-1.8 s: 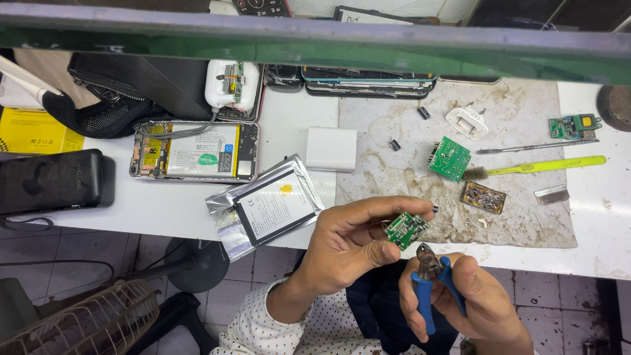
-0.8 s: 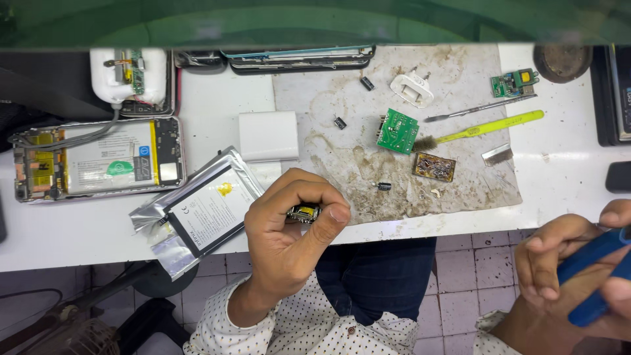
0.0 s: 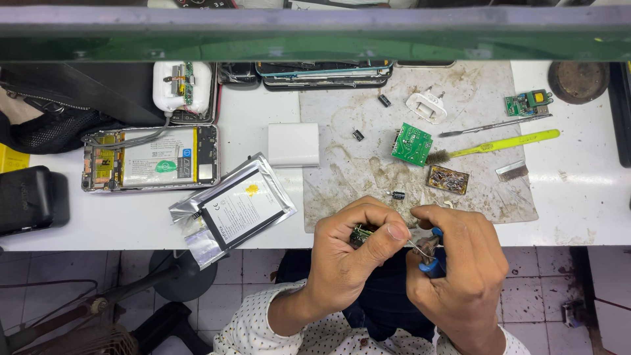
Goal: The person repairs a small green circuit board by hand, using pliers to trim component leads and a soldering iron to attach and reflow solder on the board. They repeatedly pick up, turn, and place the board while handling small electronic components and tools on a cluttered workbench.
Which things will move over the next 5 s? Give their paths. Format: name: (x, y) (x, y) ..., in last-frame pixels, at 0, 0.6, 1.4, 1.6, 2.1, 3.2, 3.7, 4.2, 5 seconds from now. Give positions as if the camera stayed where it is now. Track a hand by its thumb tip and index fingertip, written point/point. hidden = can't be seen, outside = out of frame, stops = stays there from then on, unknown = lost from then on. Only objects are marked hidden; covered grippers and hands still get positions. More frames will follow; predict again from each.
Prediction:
small green circuit board with yellow transformer: (361, 236) (376, 215) (380, 226) (380, 227) (378, 226) (376, 217) (373, 215) (376, 216) (378, 220)
blue-handled cutting pliers: (432, 253) (417, 239) (407, 246) (408, 248) (408, 247) (398, 238) (394, 238) (398, 235) (400, 238)
left hand: (396, 232)/(401, 237) (370, 238)/(385, 187) (379, 253)/(386, 205) (376, 253)/(386, 205) (380, 254)/(385, 207) (383, 242)/(385, 197) (382, 240)/(382, 196) (384, 241)/(385, 194) (384, 245)/(383, 197)
right hand: (419, 240)/(421, 210) (411, 235)/(415, 222) (402, 241)/(406, 227) (402, 240)/(405, 227) (401, 238)/(405, 226) (396, 235)/(404, 224) (395, 233)/(403, 224) (394, 231)/(403, 220) (395, 228)/(405, 225)

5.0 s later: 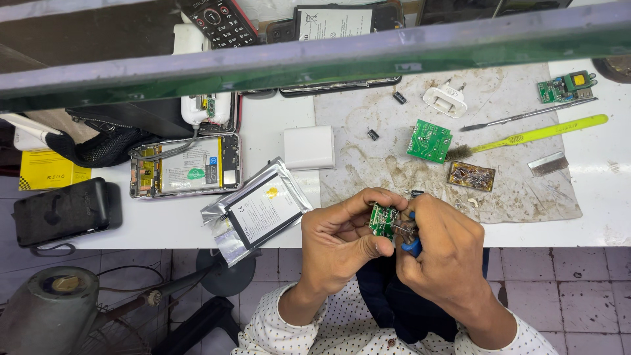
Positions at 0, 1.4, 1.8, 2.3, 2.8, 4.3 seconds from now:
small green circuit board with yellow transformer: (384, 220) (381, 219) (379, 212) (378, 211) (381, 213) (372, 212)
blue-handled cutting pliers: (411, 239) (410, 240) (403, 239) (409, 233) (411, 228) (602, 173)
left hand: (388, 245)/(390, 197) (386, 245)/(389, 198) (386, 241)/(389, 193) (385, 234)/(388, 189) (388, 236)/(389, 190) (398, 239)/(378, 183)
right hand: (406, 228)/(415, 225) (408, 230)/(416, 224) (405, 229)/(411, 220) (405, 230)/(411, 220) (404, 227)/(414, 217) (562, 164)/(606, 142)

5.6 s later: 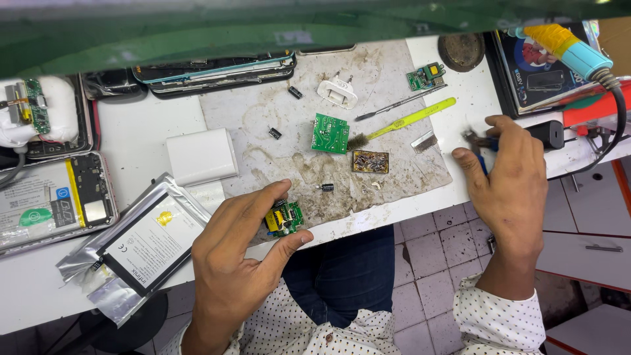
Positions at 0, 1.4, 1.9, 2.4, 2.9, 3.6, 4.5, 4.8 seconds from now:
small green circuit board with yellow transformer: (284, 218) (255, 233) (265, 230) (255, 211) (272, 226) (282, 226) (286, 234) (284, 231)
small black capacitor: (327, 187) (327, 187) (327, 187) (327, 187) (310, 221) (313, 217) (312, 224) (331, 220)
left hand: (311, 239)/(282, 183) (276, 245)/(255, 208) (277, 245)/(256, 202) (268, 238)/(248, 192) (286, 249)/(266, 206) (296, 244)/(278, 208) (291, 243)/(277, 218) (301, 247)/(273, 218)
right hand: (455, 150)/(492, 125) (476, 276)/(484, 260) (414, 290)/(409, 284) (346, 220)/(346, 207) (305, 230)/(311, 216) (320, 225)/(323, 208) (310, 222)/(318, 216) (330, 220)/(332, 213)

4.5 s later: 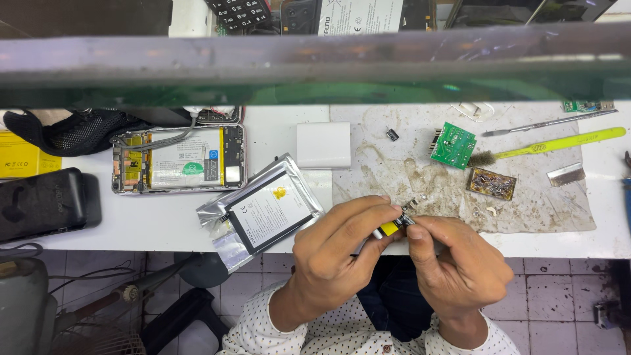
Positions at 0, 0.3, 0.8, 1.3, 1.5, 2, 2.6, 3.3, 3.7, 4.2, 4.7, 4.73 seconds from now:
small green circuit board with yellow transformer: (393, 223) (391, 220) (395, 226) (395, 227) (394, 229) (394, 221) (399, 225) (398, 238) (395, 229) (399, 213) stops
small black capacitor: (407, 220) (429, 222) (435, 221) (441, 219) (444, 218) (403, 223) (408, 229) hidden hidden hidden hidden hidden
left hand: (393, 233)/(392, 205) (403, 240)/(387, 204) (403, 239)/(390, 210) (388, 235)/(392, 216) (403, 243)/(392, 214) (403, 234)/(385, 205) (396, 229)/(391, 211) (404, 260)/(389, 221) (380, 229)/(393, 206) (393, 215)/(380, 189) (396, 218)/(390, 203) (396, 217)/(390, 203)
right hand: (414, 217)/(422, 214) (436, 222)/(440, 215) (412, 229)/(422, 200) (414, 224)/(418, 203) (442, 218)/(445, 200) (414, 227)/(425, 214) (415, 225)/(428, 214) (403, 240)/(430, 227) (388, 251)/(424, 218) (399, 229)/(424, 211) (406, 230)/(431, 210) (406, 230)/(432, 210)

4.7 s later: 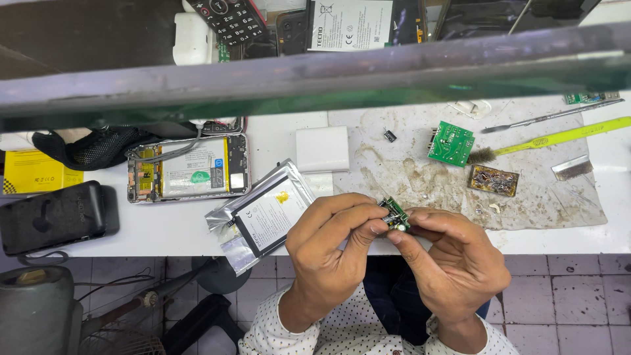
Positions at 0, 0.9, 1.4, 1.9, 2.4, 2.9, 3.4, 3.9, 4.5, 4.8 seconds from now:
small green circuit board with yellow transformer: (394, 215) (395, 215) (395, 215) (403, 218) (404, 219) (403, 221) (405, 225) (405, 230) stops
small black capacitor: hidden (386, 221) (388, 223) (392, 221) (395, 218) (395, 224) (390, 229) (396, 240) (400, 241) (413, 247)
left hand: (385, 219)/(378, 206) (383, 224)/(374, 211) (382, 224)/(376, 210) (387, 226)/(381, 206) (387, 223)/(382, 211) (389, 231)/(385, 214) (386, 232)/(379, 214) (388, 234)/(384, 225) (395, 237)/(388, 226) (396, 250)/(401, 240)
right hand: (400, 232)/(424, 211) (405, 232)/(427, 217) (403, 232)/(426, 216) (408, 233)/(430, 218) (410, 233)/(434, 219) (411, 233)/(435, 218) (418, 235)/(443, 216) (418, 238)/(428, 211) (419, 232)/(423, 211) (409, 231)/(410, 207)

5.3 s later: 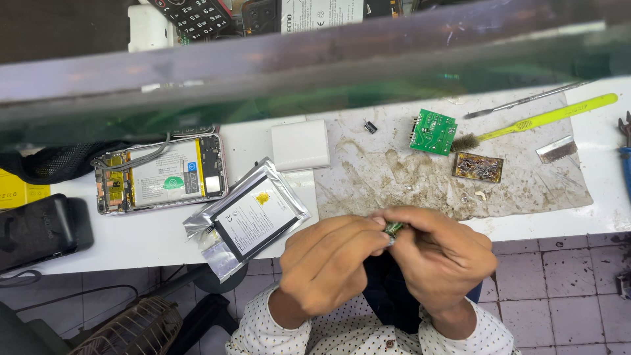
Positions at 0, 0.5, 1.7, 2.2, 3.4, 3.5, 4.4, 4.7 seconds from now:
small green circuit board with yellow transformer: (393, 230) (374, 225) (381, 237) (393, 261) (378, 244) (371, 235) stops
small black capacitor: hidden hidden hidden (400, 320) hidden hidden (347, 207) (347, 207)
left hand: (365, 227)/(374, 223) (355, 206)/(352, 202) (364, 227)/(356, 218) (386, 321)/(390, 318) (383, 268)/(379, 209) (371, 262)/(374, 208) (364, 245)/(369, 210) (362, 245)/(369, 211)
right hand: (398, 218)/(394, 203) (395, 228)/(392, 194) (400, 242)/(394, 210) (405, 241)/(407, 251) (404, 224)/(413, 216) (395, 224)/(404, 212) (388, 224)/(395, 213) (388, 226)/(395, 216)

